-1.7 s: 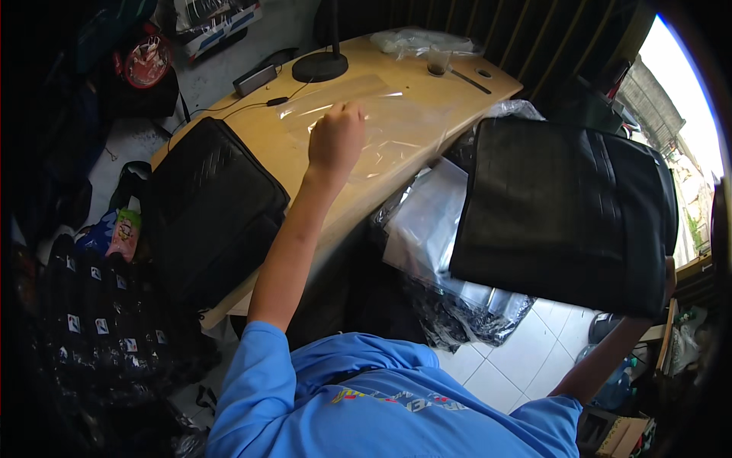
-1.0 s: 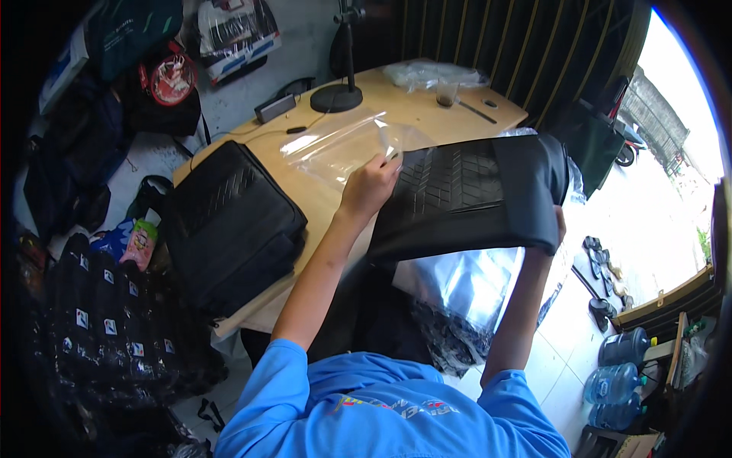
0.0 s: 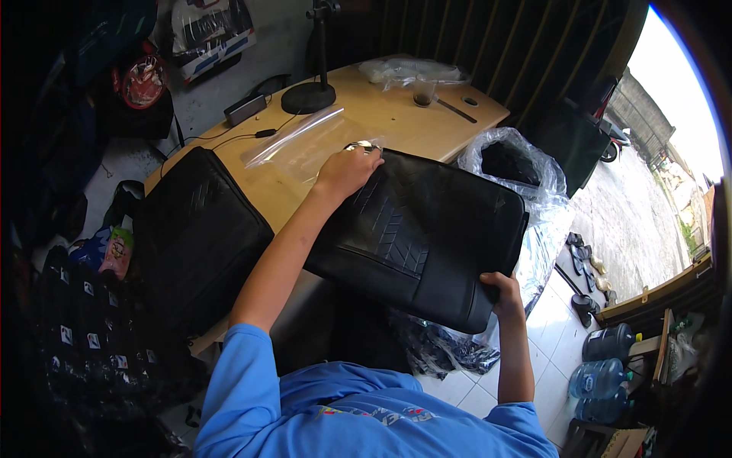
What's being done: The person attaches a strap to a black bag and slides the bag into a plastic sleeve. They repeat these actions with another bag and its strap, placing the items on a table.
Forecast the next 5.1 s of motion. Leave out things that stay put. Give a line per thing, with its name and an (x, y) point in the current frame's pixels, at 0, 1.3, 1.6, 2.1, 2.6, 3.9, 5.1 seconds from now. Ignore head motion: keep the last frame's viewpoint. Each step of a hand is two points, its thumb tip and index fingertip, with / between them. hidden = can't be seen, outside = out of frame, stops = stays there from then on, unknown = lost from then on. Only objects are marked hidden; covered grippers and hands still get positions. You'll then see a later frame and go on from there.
black laptop bag: (417, 237) (432, 219) (430, 219) (429, 240) (437, 238) (419, 220) (415, 221)
clear plastic sleeve: (309, 147) (325, 147) (319, 153) (316, 156) (305, 157) (339, 141) (336, 150)
left hand: (376, 161)/(373, 154) (318, 180)/(317, 180) (322, 190)/(321, 178) (326, 194)/(325, 186) (407, 121)/(400, 121) (326, 162)/(331, 162) (334, 205)/(331, 198)
right hand: (487, 273)/(482, 256) (493, 270)/(484, 267) (490, 273)/(481, 270) (476, 292)/(473, 278) (475, 297)/(481, 274) (465, 281)/(450, 270) (455, 269)/(442, 257)

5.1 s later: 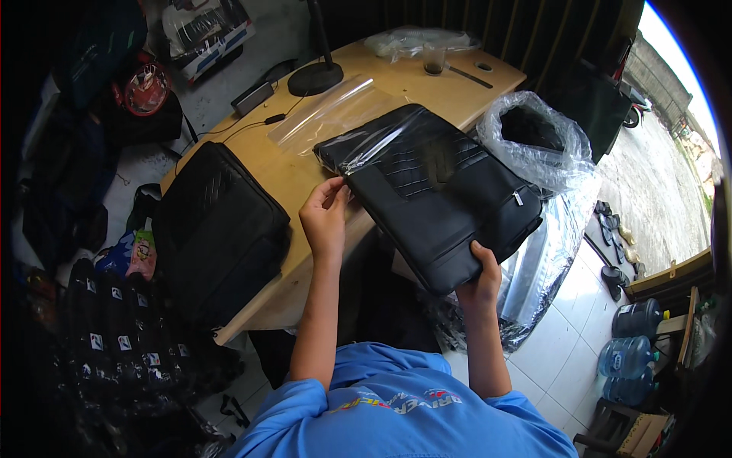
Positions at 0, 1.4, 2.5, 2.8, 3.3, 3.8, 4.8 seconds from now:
black laptop bag: (432, 192) (434, 201) (382, 156) (367, 150) (362, 149) stops
clear plastic sleeve: (343, 126) (311, 135) (382, 152) (370, 148) (374, 161) (372, 167) (368, 168)
left hand: (347, 182)/(343, 175) (434, 96)/(424, 100) (512, 109)/(500, 120) (465, 165)/(454, 143) (420, 186)/(418, 183) (449, 226)/(443, 216) (348, 270)/(351, 256)
right hand: (478, 240)/(464, 229) (475, 246)/(477, 223) (438, 182)/(433, 177) (433, 182)/(419, 173) (408, 173)/(396, 167) (387, 167)/(373, 170) (389, 167)/(371, 169)

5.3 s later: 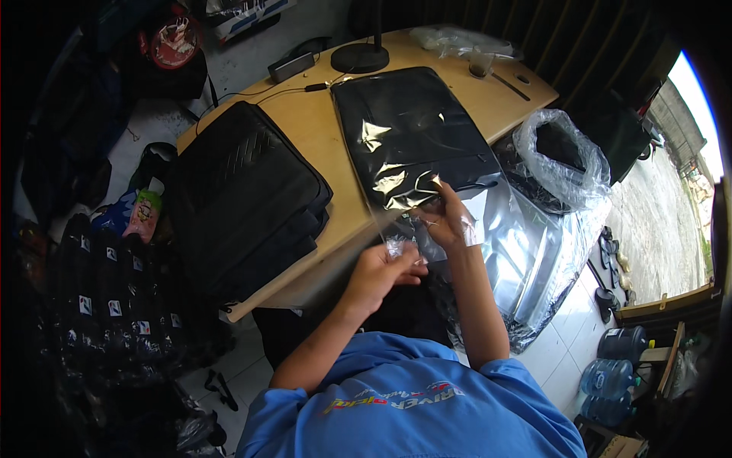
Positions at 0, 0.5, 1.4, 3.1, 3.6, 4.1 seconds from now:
black laptop bag: (412, 134) (413, 133) (433, 124) outside (301, 450) hidden
clear plastic sleeve: (415, 149) (418, 150) (442, 141) outside (303, 449) hidden
left hand: (405, 244)/(408, 241) (378, 238)/(381, 233) (374, 205)/(389, 209) outside (246, 401)/(246, 396) (244, 270)/(229, 238)
right hand: (438, 177)/(424, 175) (458, 199)/(443, 194) (509, 122)/(501, 112) (322, 120)/(317, 111) (428, 179)/(420, 170) (565, 175)/(561, 169)

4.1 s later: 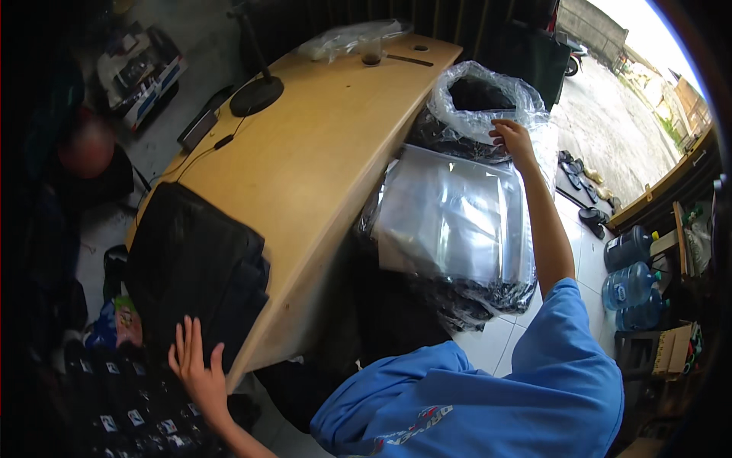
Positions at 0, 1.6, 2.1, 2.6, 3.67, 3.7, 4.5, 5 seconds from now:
black laptop bag: (192, 269) (192, 269) (192, 269) (192, 269) (192, 269) (192, 269) (183, 272) (228, 249)
bunch of black straps: hidden hidden hidden (284, 20) (269, 100) (274, 96) stops
left hand: (217, 344)/(192, 319) (222, 271)/(210, 243) (456, 40)/outside (277, 44)/(263, 42) (190, 208)/(185, 189) (186, 224)/(179, 203) (206, 373)/(187, 363) (159, 333)/(151, 330)

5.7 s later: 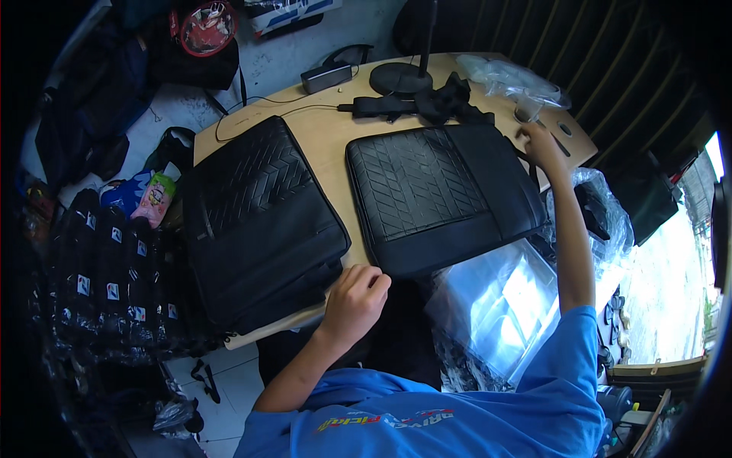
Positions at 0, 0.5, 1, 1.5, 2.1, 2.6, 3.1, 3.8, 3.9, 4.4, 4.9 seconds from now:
black strap with metal buckle: (383, 108) (384, 89) (402, 29) (392, 2) outside hidden hidden hidden hidden hidden hidden
left hand: (385, 284)/(385, 281) (346, 314)/(342, 298) (345, 303)/(338, 283) (343, 303)/(337, 283) (404, 21)/outside unknown
right hand: (522, 142)/(518, 136) (397, 93)/(395, 78) outside outside unknown

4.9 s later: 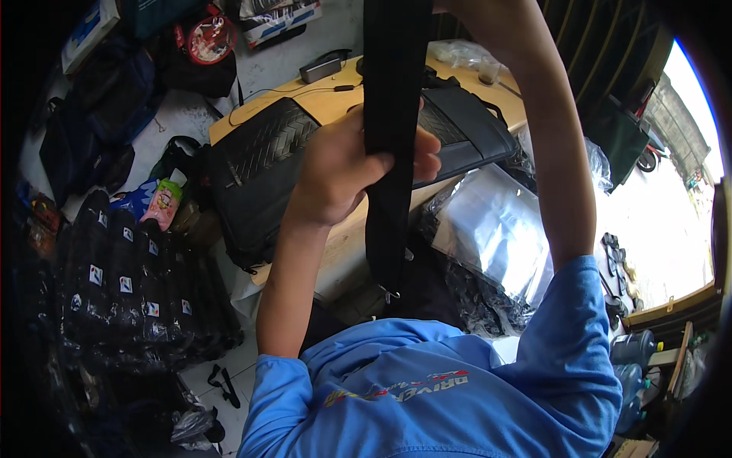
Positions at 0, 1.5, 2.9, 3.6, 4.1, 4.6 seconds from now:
black laptop bag: (455, 128) (455, 128) (459, 119) (460, 125) (449, 136) (432, 142)
black strap with metal buckle: (392, 114) (423, 175) hidden hidden hidden hidden
left hand: (395, 143)/(412, 102) (419, 122)/(420, 137) (437, 126)/(437, 123) (441, 152)/(439, 148) (465, 159)/(463, 152) (497, 149)/(503, 141)
right hand: outside (418, 220)/(397, 218) (416, 107)/(409, 99) (424, 128)/(420, 117) (517, 162)/(515, 141) (514, 164)/(515, 161)

